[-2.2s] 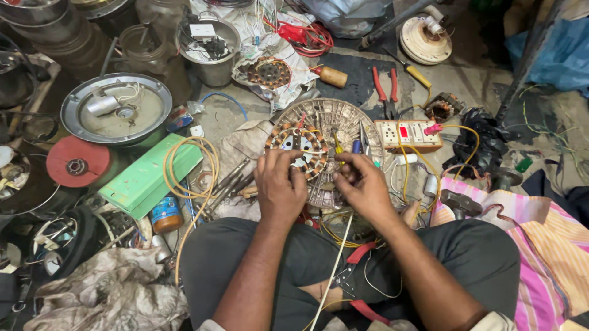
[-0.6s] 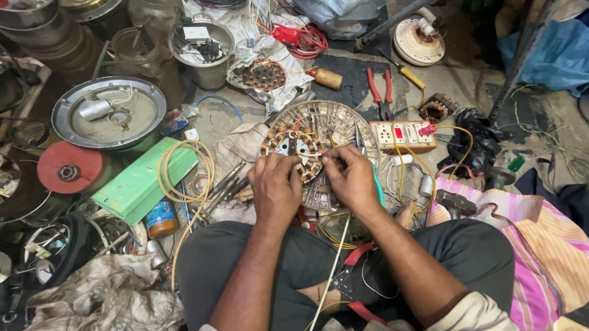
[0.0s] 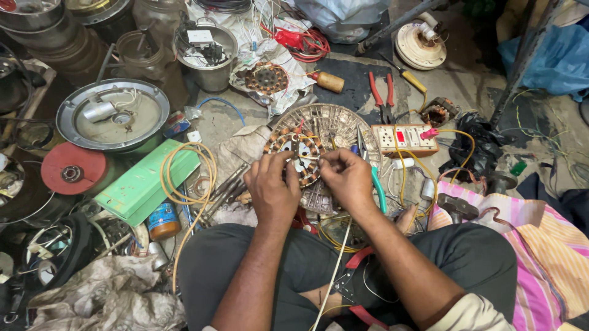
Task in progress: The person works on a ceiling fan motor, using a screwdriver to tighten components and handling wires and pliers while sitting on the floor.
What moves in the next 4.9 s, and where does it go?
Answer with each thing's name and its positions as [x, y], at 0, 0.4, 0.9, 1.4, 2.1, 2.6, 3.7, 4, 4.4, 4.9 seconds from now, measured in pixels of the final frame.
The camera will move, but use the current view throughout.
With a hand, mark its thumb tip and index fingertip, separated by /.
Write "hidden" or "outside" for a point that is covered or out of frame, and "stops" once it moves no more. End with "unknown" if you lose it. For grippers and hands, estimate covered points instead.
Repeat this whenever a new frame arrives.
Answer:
long white insulation sleeve: [335, 271] [335, 271] [335, 271] [387, 279] [378, 271] [376, 267] outside [408, 294] [463, 272] [449, 293]
red-handled wire stripper: [347, 284] [347, 284] [347, 284] [347, 284] [347, 284] [347, 284] [347, 284] [347, 284] [360, 292] [394, 221]
left hand: [292, 165]/[291, 155] [280, 162]/[278, 153] [227, 165]/[219, 161] [366, 290]/[366, 271] [281, 181]/[265, 160] [282, 181]/[265, 160] [325, 244]/[321, 229] [283, 239]/[276, 234] [336, 219]/[338, 228] [383, 187]/[383, 190]
right hand: [321, 162]/[322, 160] [344, 163]/[344, 161] [407, 214]/[406, 210] [368, 222]/[357, 214] [339, 175]/[336, 164] [322, 166]/[322, 159] [361, 227]/[362, 217] [388, 265]/[384, 239] [377, 319]/[355, 255] [395, 241]/[394, 215]

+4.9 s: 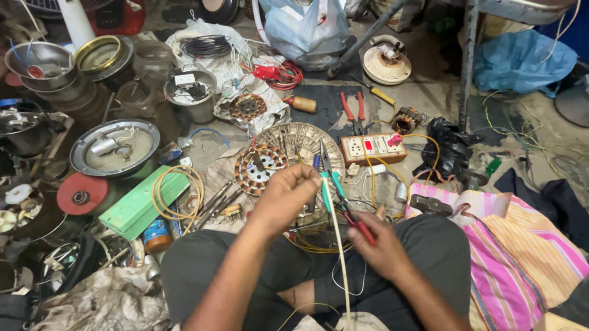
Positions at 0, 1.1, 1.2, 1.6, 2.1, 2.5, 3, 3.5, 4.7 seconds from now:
fan stator with copper coils: [260, 168] [260, 168] [260, 168] [260, 168] [260, 168] [260, 168] [260, 168] [249, 163] [250, 164]
long white insulation sleeve: [341, 253] [363, 269] [362, 270] [358, 275] [352, 269] [347, 264] [341, 259] stops
red-handled wire stripper: [354, 219] [332, 238] [330, 243] [329, 246] [318, 253] [307, 286] stops
short white sleeve piece: hidden hidden hidden hidden [289, 215] [292, 222] [258, 173] hidden [273, 161]
left hand: [318, 181]/[320, 184] [308, 213]/[309, 214] [307, 217]/[307, 219] [306, 223]/[305, 225] [288, 222]/[290, 214] [281, 226]/[280, 221] [259, 178]/[254, 175] [268, 174]/[266, 166] [271, 173]/[271, 165]
right hand: [349, 234]/[350, 212] [319, 250]/[323, 215] [318, 253]/[321, 215] [315, 258]/[318, 223] [312, 270]/[318, 229] [305, 248]/[306, 222] [304, 179]/[295, 173] [272, 163]/[275, 158] [279, 168]/[275, 158]

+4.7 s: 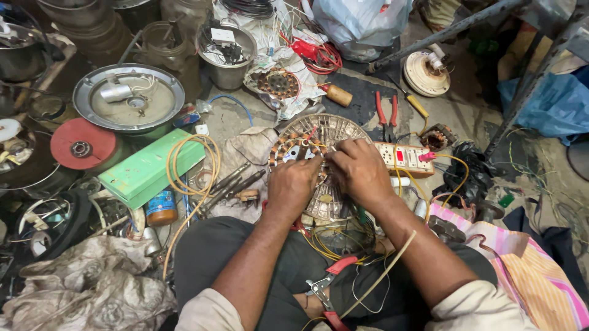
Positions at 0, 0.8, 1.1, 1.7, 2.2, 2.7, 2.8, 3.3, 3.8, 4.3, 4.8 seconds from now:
fan stator with copper coils: [296, 154] [296, 155] [296, 154] [295, 155] [297, 155] [297, 154] [297, 155] [296, 154] [294, 155] [301, 162] [304, 164]
short white sleeve piece: [324, 156] [324, 157] [325, 159] [332, 158] [332, 157] [330, 159] [331, 156] [328, 157] [324, 158] [318, 168] [321, 167]
left hand: [317, 168]/[319, 160] [316, 169]/[319, 161] [315, 169]/[319, 160] [315, 170]/[322, 158] [316, 169]/[322, 158] [317, 169]/[322, 159] [317, 169]/[322, 159] [315, 170]/[322, 159] [314, 170]/[319, 159] [303, 171]/[295, 160] [310, 166]/[300, 150]

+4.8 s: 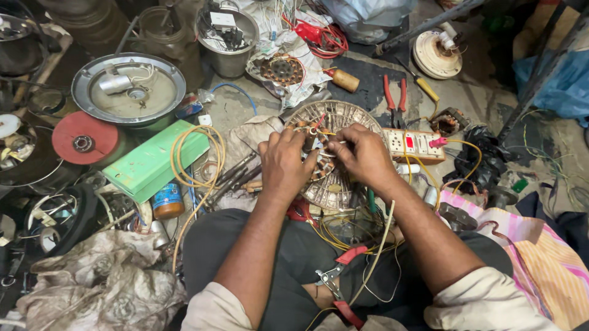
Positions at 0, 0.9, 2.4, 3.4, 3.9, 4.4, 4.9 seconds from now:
fan stator with copper coils: [309, 150] [300, 140] stops
left hand: [315, 153]/[305, 136] [324, 152]/[324, 141] [326, 158]/[325, 155] [321, 162]/[324, 157] stops
right hand: [331, 146]/[337, 142] [334, 146]/[338, 144] [337, 159]/[336, 156] [337, 155]/[339, 154] [342, 154]/[340, 156] [339, 161]/[337, 148] [341, 154]/[341, 162]

